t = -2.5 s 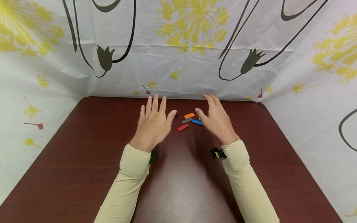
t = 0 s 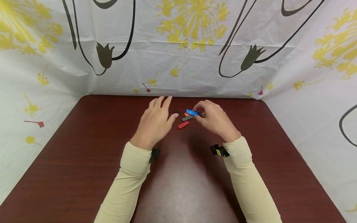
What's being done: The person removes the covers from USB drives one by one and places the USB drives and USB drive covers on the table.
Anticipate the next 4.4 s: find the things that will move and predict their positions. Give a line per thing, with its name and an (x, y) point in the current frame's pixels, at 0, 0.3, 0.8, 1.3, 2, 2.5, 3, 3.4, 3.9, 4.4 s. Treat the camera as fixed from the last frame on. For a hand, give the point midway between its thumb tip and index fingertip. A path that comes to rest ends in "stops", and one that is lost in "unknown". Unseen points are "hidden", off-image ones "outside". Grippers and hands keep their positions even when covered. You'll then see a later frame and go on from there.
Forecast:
blue USB drive: (196, 114) (191, 115) (191, 115) (191, 114) (193, 115) (194, 116) (209, 117) (210, 126) (216, 149) (214, 158)
blue USB drive cover: (189, 111) (183, 113) (182, 114) (183, 114) (184, 115) (183, 116) (171, 108) stops
left hand: (177, 105) (184, 111) (187, 116) (187, 115) (189, 116) (187, 116) (176, 109) stops
right hand: (197, 115) (192, 117) (191, 116) (190, 116) (193, 117) (196, 117) (213, 119) (217, 130) (219, 146) (217, 156)

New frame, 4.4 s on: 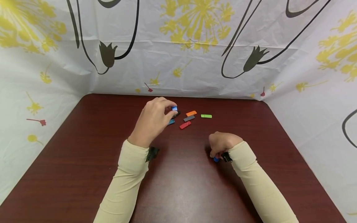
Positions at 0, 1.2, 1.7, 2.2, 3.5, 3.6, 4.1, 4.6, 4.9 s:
blue USB drive cover: (175, 109) (194, 123) (202, 133) (212, 150) (212, 153) stops
left hand: (180, 111) (199, 124) (207, 136) (213, 153) (214, 151) (213, 147) (198, 122) (185, 113) (184, 112)
right hand: (219, 157) (214, 114) (213, 104) (213, 103) (215, 103) (215, 103) (212, 102) (208, 112) (207, 116)

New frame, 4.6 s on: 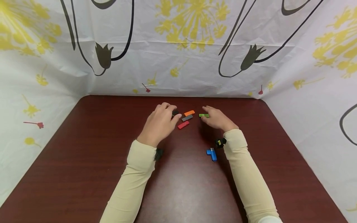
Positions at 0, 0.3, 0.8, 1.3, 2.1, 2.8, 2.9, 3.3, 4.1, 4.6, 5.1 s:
lime green USB drive: (206, 115) (205, 116) (204, 117) (205, 123) (206, 124) (195, 118) (194, 118) stops
lime green USB drive cover: (200, 115) (200, 115) (200, 117) (200, 123) (201, 123) (189, 117) (188, 117) (185, 118) stops
left hand: (182, 113) (181, 112) (182, 113) (183, 113) (183, 113) (187, 116) (188, 117) (191, 120) stops
right hand: (205, 112) (204, 116) (205, 118) (207, 123) (210, 124) (199, 119) (198, 120) (195, 121) stops

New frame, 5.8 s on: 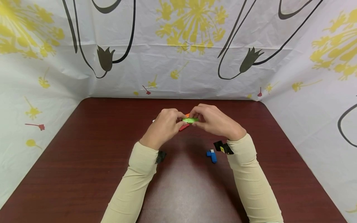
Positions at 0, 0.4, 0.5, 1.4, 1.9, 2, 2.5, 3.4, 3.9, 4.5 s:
lime green USB drive: (192, 121) (199, 119) (199, 121) (201, 146) (201, 158) (201, 159) (201, 159) stops
lime green USB drive cover: (185, 120) (175, 116) (175, 116) (176, 116) (175, 116) (175, 116) (175, 116) (189, 135) (194, 150) (197, 151)
left hand: (190, 122) (181, 118) (181, 118) (181, 119) (180, 118) (180, 118) (181, 118) (193, 138) (197, 152) (198, 153)
right hand: (195, 122) (202, 121) (202, 122) (203, 150) (205, 156) (205, 158) (203, 157) (205, 132) stops

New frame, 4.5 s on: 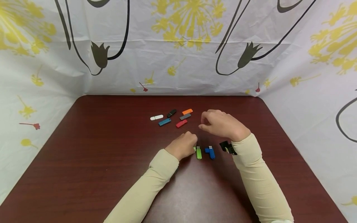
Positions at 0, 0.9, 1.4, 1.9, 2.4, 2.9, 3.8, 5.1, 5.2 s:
red USB drive: (180, 125) (180, 125) (180, 125) (180, 125) (179, 125) (182, 125) (180, 128) (176, 112) (177, 112)
red USB drive cover: (185, 122) (185, 122) (185, 122) (185, 122) hidden hidden (177, 127) (169, 113) (170, 112)
left hand: (196, 150) (192, 139) (170, 115) (168, 111) (170, 112) (173, 114) stops
right hand: (205, 127) (206, 125) (197, 120) (182, 116) (180, 125) (183, 128) (186, 129) (180, 114) (180, 113)

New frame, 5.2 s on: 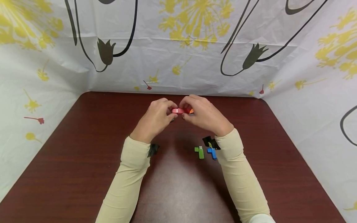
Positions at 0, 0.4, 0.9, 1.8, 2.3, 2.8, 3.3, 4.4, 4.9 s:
red USB drive: (182, 111) (183, 110) (184, 110) (185, 110) (185, 110) (193, 109) (193, 118) (188, 156) (188, 154)
right hand: (185, 113) (184, 112) (185, 113) (187, 112) (187, 113) (195, 111) (196, 120) (189, 153) (190, 146)

